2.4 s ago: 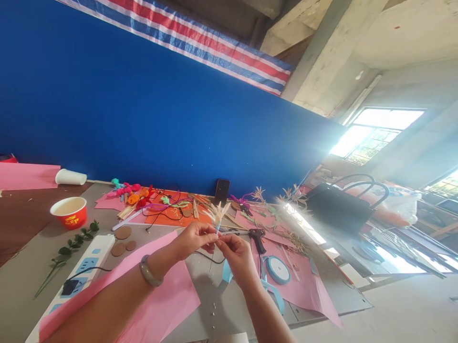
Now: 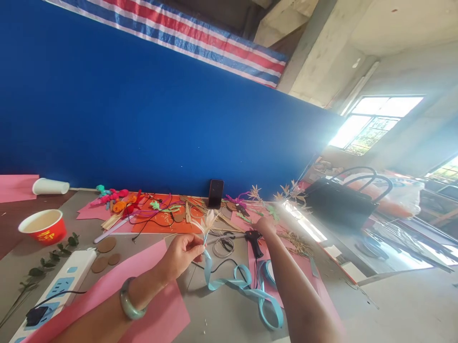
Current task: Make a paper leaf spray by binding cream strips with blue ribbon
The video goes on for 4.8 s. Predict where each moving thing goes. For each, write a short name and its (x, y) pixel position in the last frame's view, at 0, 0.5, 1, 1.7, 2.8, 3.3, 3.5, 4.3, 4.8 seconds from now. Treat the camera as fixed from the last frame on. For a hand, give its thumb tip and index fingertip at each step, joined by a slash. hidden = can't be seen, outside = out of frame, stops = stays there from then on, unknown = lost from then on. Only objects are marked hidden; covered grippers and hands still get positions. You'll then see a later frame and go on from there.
cream paper leaf spray on wire stem: (208, 224) (206, 218) (203, 217) (207, 225) (203, 227) (201, 224) (202, 225) (204, 229) (205, 233)
light blue ribbon: (233, 284) (230, 281) (231, 281) (211, 277) (206, 272) (207, 276) (206, 276) (214, 284) (224, 297)
left hand: (208, 245)/(206, 248) (206, 242)/(204, 244) (205, 239)/(203, 242) (207, 244)/(204, 246) (206, 250)/(201, 253) (204, 246)/(200, 246) (204, 248)/(201, 249) (205, 255)/(202, 257) (202, 265)/(198, 264)
right hand: (255, 221)/(258, 219) (255, 223)/(257, 223) (256, 208)/(257, 210) (206, 254)/(209, 261) (203, 251)/(204, 258) (203, 251)/(207, 246) (201, 251)/(194, 251) (204, 272)/(205, 259) (203, 256)/(199, 269)

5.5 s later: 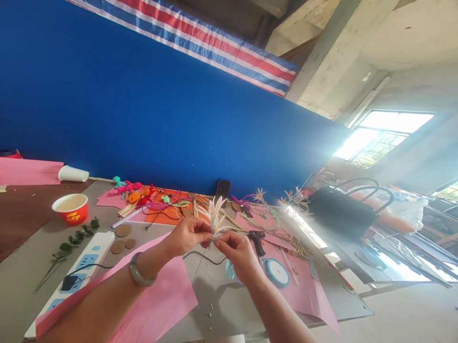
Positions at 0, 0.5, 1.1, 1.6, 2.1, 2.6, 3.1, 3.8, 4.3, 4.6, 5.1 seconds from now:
cream paper leaf spray on wire stem: (215, 217) (216, 216) (209, 216) (207, 213) (204, 212) (203, 212) (206, 217) (220, 217) (219, 217) (223, 216) (231, 215)
light blue ribbon: (230, 270) (266, 295) (258, 287) (258, 286) (257, 286) (257, 287) (260, 289) (270, 296) (279, 305) (279, 304) (238, 271)
left hand: (219, 237)/(211, 236) (215, 235)/(213, 233) (211, 232)/(209, 233) stops
right hand: (215, 240)/(220, 247) (216, 240)/(218, 249) (211, 239)/(209, 245) (211, 238)/(209, 244) (209, 237)/(206, 243) (209, 237)/(206, 243) (214, 239)/(210, 244) (214, 239)/(214, 245) (213, 241)/(215, 248) (215, 241)/(216, 246) (222, 239)/(226, 243)

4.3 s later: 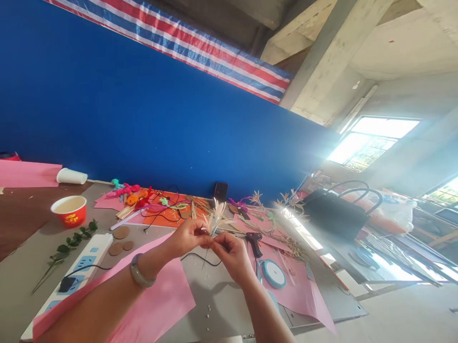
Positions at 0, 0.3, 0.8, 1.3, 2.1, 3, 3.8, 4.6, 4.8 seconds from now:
cream paper leaf spray on wire stem: (216, 217) (220, 217) (228, 215) (231, 217) (238, 216) (235, 211) (221, 219) (209, 216) (209, 217)
light blue ribbon: (273, 301) (274, 299) (234, 269) (230, 273) (221, 276) (221, 276) (217, 282) (221, 288) (220, 289)
left hand: (216, 238)/(208, 237) (218, 237)/(211, 238) (216, 238)/(213, 244) (214, 247)/(212, 244) (219, 238)/(212, 241) (216, 233)/(210, 240) (211, 241)/(211, 248) (212, 239)/(205, 242) (213, 239)/(205, 243)
right hand: (211, 241)/(212, 247) (212, 240)/(214, 246) (219, 238)/(223, 243) (218, 242)/(223, 243) (220, 235)/(227, 242) (216, 231)/(218, 237) (210, 248)/(212, 249) (213, 247)/(216, 250) (214, 245)/(218, 251)

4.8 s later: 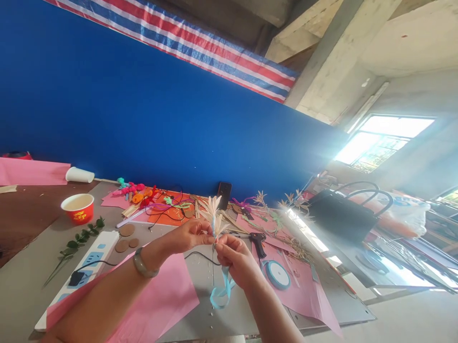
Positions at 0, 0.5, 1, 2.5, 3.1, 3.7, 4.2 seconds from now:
cream paper leaf spray on wire stem: (213, 216) (221, 220) (220, 218) (226, 217) (223, 216) (223, 214) (222, 212)
left hand: (217, 238)/(210, 242) (221, 239)/(214, 240) (221, 238)/(216, 236) (222, 240)/(216, 239) (224, 241)/(216, 238) (219, 238)/(220, 240) (217, 234)/(213, 238)

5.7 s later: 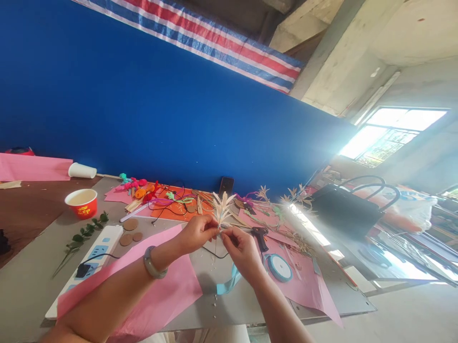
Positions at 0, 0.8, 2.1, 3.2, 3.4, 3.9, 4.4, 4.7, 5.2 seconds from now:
light blue ribbon: (230, 283) (226, 279) (223, 280) (223, 277) (224, 274) stops

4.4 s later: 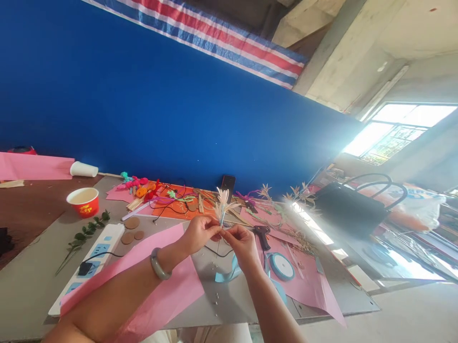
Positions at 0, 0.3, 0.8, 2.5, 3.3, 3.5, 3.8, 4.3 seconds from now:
light blue ribbon: (230, 272) (230, 272) (227, 273) (240, 267) (221, 265) stops

